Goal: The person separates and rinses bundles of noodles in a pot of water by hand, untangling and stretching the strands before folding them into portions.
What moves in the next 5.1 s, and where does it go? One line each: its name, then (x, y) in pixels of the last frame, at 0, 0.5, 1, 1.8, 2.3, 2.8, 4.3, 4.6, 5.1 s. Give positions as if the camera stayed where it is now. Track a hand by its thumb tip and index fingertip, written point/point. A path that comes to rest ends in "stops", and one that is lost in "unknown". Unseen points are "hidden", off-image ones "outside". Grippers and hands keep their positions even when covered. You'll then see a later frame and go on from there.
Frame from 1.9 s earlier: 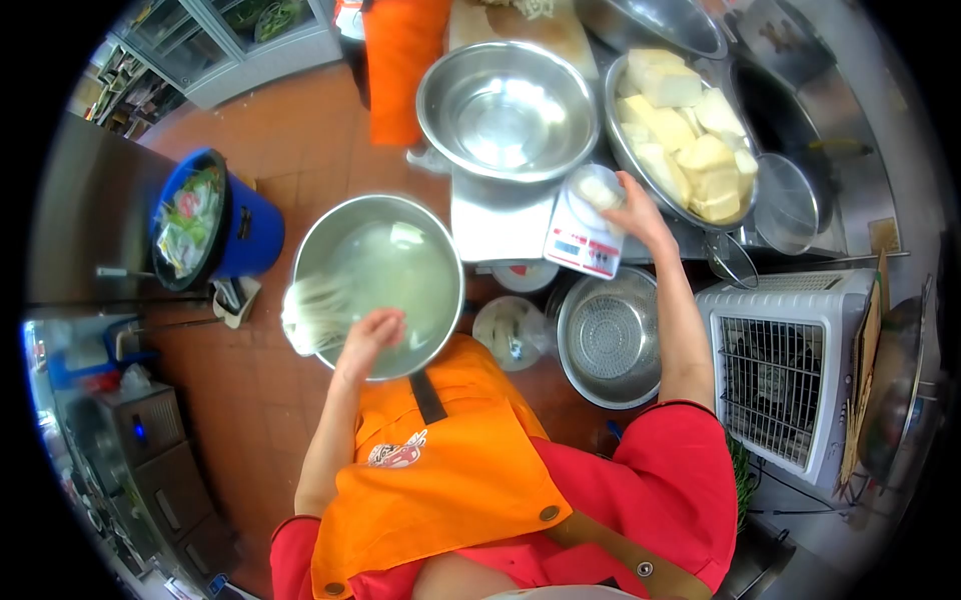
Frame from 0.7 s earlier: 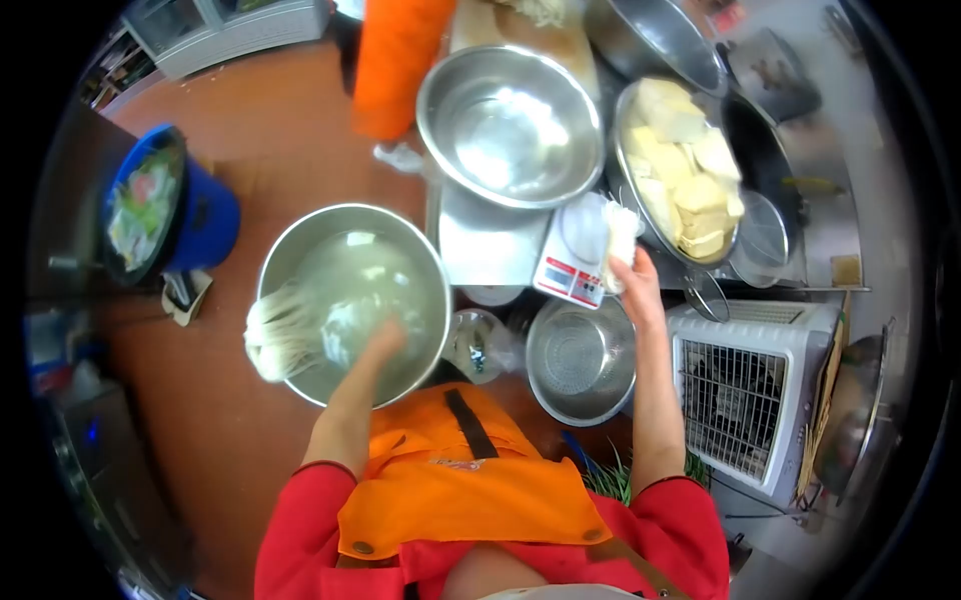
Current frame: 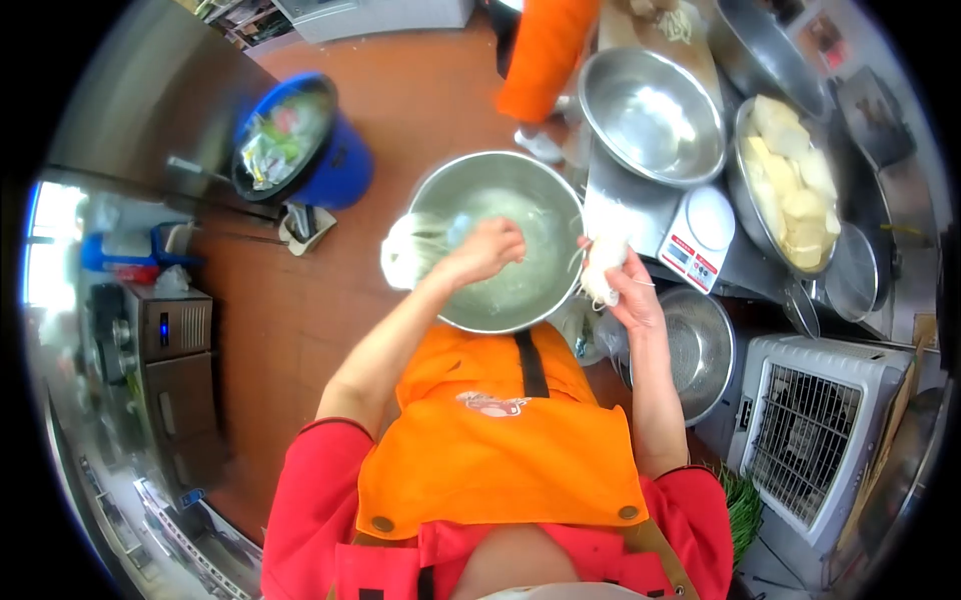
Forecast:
folded white noodle bundle: (605, 261) (523, 222) (521, 211) (543, 191) (509, 230) (516, 220) (533, 277) (538, 213) (520, 231)
left hand: (522, 256)/(519, 257) (507, 229)/(512, 233) (507, 220)/(522, 220) (527, 248)/(536, 241) (517, 227)/(527, 226) (528, 225)/(533, 223) (538, 253)/(536, 255) (536, 235)/(540, 225) (520, 244)/(520, 239)
right hand: (608, 270)/(602, 232) (520, 250)/(529, 215) (513, 239)/(534, 200) (540, 224)/(553, 184) (530, 264)/(533, 225) (547, 233)/(547, 197) (557, 280)/(559, 259) (558, 238)/(570, 214) (561, 259)/(579, 199)

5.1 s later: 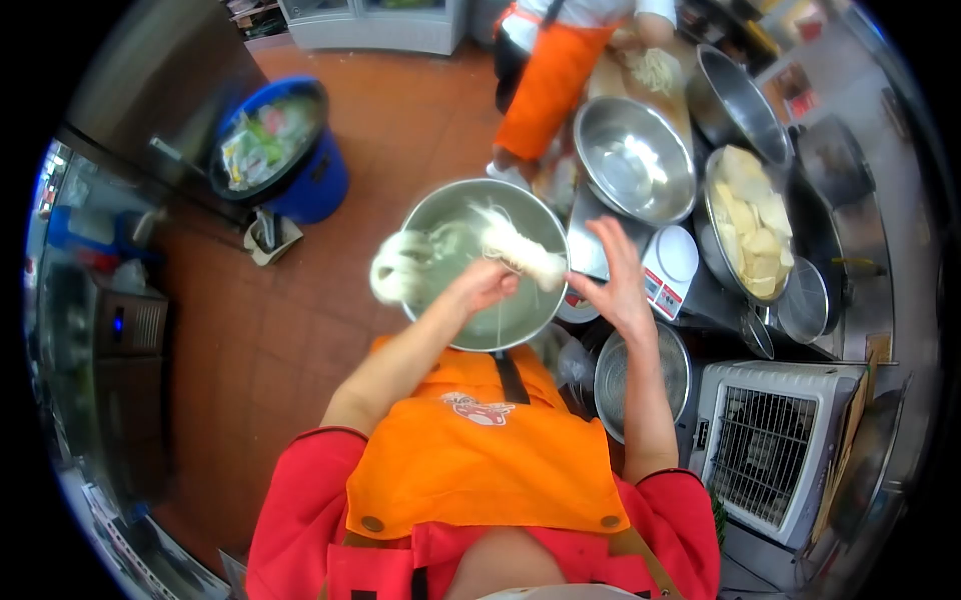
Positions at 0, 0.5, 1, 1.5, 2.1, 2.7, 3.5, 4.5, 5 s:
folded white noodle bundle: (524, 252) (551, 254) (562, 295) (658, 286) (683, 248) (686, 244) (679, 243) (520, 413) (552, 340)
left hand: (523, 264)/(524, 260) (529, 283)/(531, 285) (556, 271)/(561, 275) (539, 282)/(542, 286) (496, 287)/(502, 289) (515, 289)/(520, 289) (503, 297)/(508, 298) (363, 345)/(364, 350) (324, 343)/(325, 342)
right hand: (573, 276)/(594, 225) (567, 278)/(569, 250) (579, 322)/(580, 266) (659, 306)/(661, 283) (685, 265)/(691, 246) (688, 262)/(698, 238) (682, 258)/(689, 242) (519, 408)/(519, 412) (544, 338)/(548, 343)

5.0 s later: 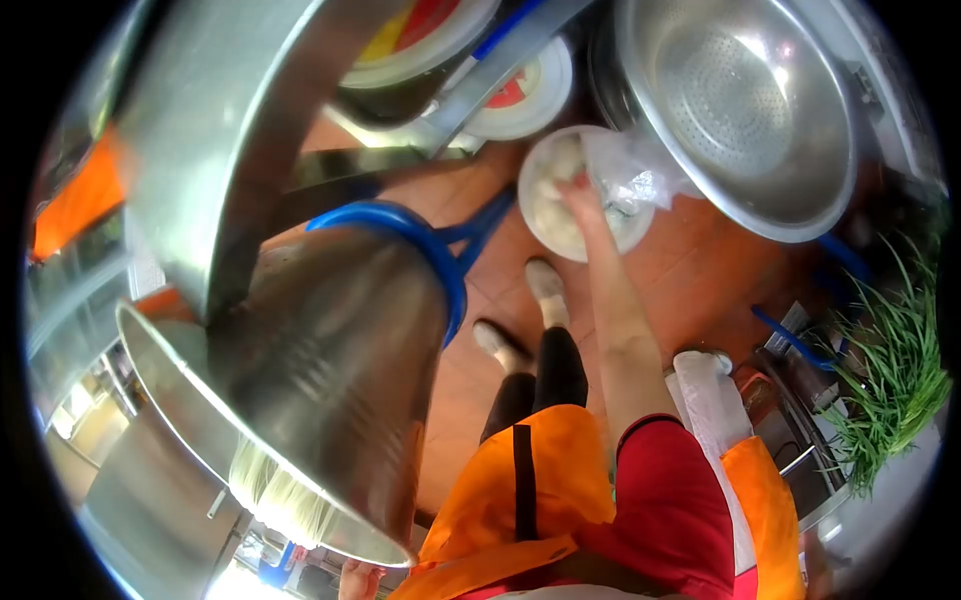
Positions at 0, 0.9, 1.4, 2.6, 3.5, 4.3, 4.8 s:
folded white noodle bundle: (566, 168) (579, 210) (579, 210) (579, 210) hidden hidden hidden
green pepper: hidden hidden hidden (598, 204) (591, 203) (613, 233) (548, 225)
left hand: (368, 557)/(369, 549) (379, 515)/(382, 511) (383, 516)/(385, 513) (391, 521)/(394, 518) (389, 518)/(393, 517) (386, 526)/(390, 524) (382, 526)/(385, 526)
right hand: (551, 184)/(568, 175) (602, 203)/(604, 193) (605, 204)/(611, 191) (604, 203)/(622, 187) (593, 212)/(597, 192) (649, 271)/(657, 255) (567, 263)/(582, 258)

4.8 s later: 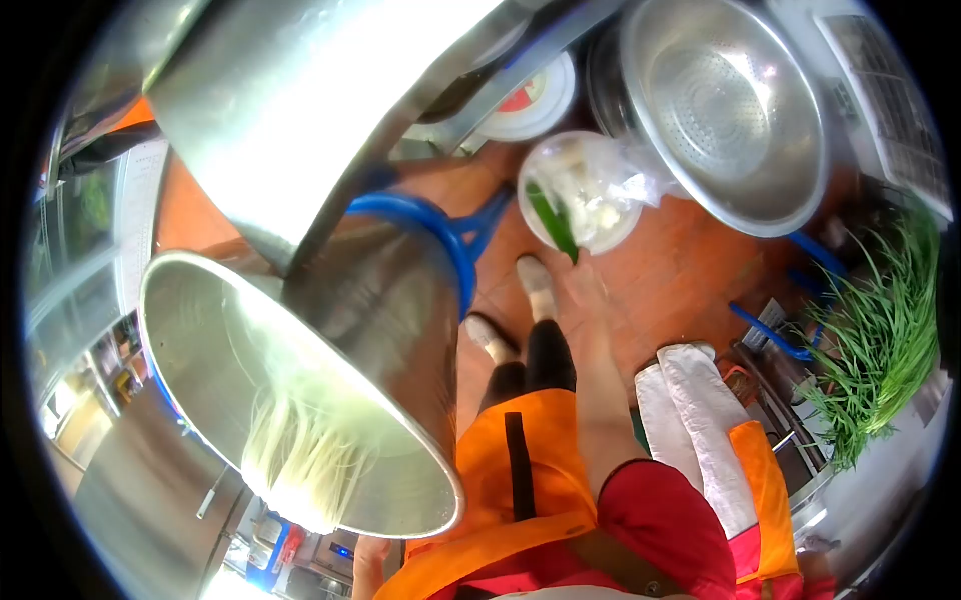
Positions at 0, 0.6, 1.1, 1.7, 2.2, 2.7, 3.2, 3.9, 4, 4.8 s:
large hank of white noodles: (305, 465) (305, 465) (305, 465) (305, 465) (300, 475) (267, 528) (234, 558) (218, 577) (213, 580) (249, 551)
green pepper: (551, 220) (541, 190) (524, 221) hidden hidden hidden hidden hidden hidden hidden
right hand: (566, 255)/(578, 252) (534, 207)/(545, 224) (579, 317)/(581, 307) outside/(325, 578) (284, 559)/(284, 549) (267, 585)/(261, 564) outside/(236, 589) outside outside unknown

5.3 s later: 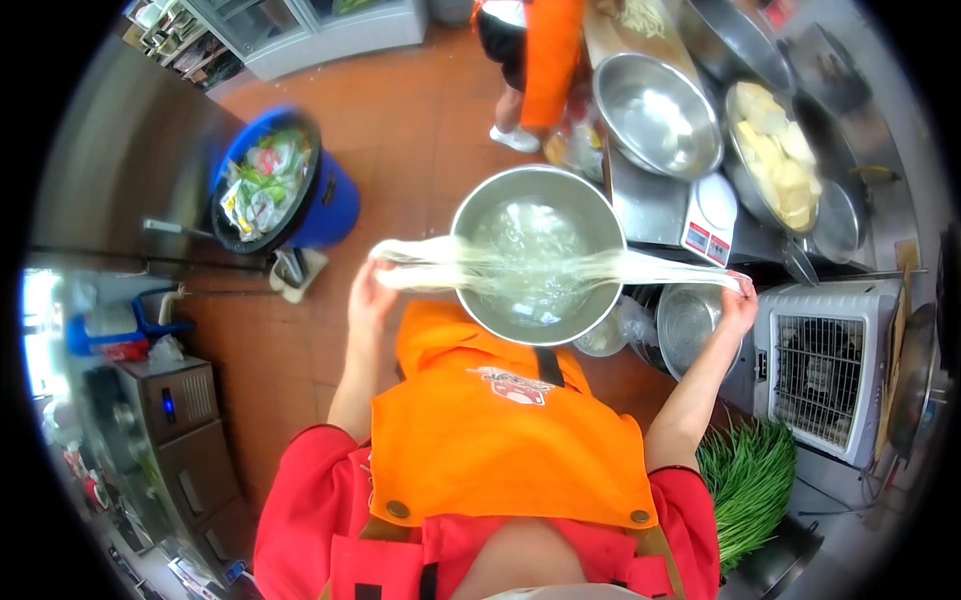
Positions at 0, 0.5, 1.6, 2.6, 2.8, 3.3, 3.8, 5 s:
large hank of white noodles: (428, 264) (437, 272) (441, 271) (441, 272) (457, 268) stops
thin hank of white noodles: (661, 270) (649, 261) (702, 261) (658, 147) (635, 165) (545, 241) (530, 213) (614, 156)
left hand: (373, 258)/(380, 255) (404, 287)/(405, 276) (402, 283)/(407, 279) (426, 285)/(423, 275) (413, 267)/(409, 254) (563, 174)/(584, 213) (591, 155)/(595, 168) (566, 131)/(567, 142)
right hand: (748, 282)/(750, 293) (702, 248)/(696, 238) (797, 242)/(787, 224) (814, 116)/(753, 75) (706, 150)/(666, 131) (532, 293)/(533, 266) (496, 314)/(498, 291) (670, 224)/(658, 243)

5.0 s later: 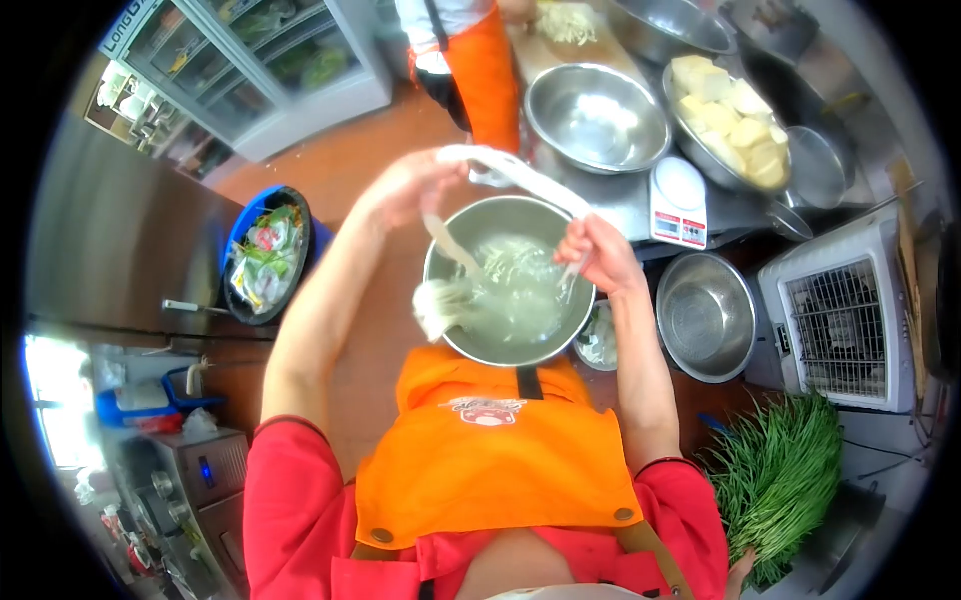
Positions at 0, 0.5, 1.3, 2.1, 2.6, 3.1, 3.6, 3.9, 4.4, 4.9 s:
thin hank of white noodles: (510, 168) (549, 243) (555, 215) (560, 264) (573, 183) (534, 231) (529, 263) (533, 267) (514, 269) (511, 254)
left hand: (459, 160)/(464, 169) (510, 301)/(513, 301) (510, 235)/(545, 260) (526, 239)/(537, 243) (529, 243)/(553, 253) (517, 263)/(522, 264) (521, 272)/(515, 277) (477, 251)/(489, 227) (502, 264)/(516, 252) (502, 244)/(504, 222)
right hand: (590, 214)/(582, 235) (618, 171)/(598, 176) (606, 158)/(554, 154) (580, 249)/(543, 266) (613, 142)/(562, 130) (523, 240)/(537, 249) (517, 286)/(515, 272) (541, 265)/(526, 260) (507, 280)/(503, 272) (503, 287)/(517, 254)

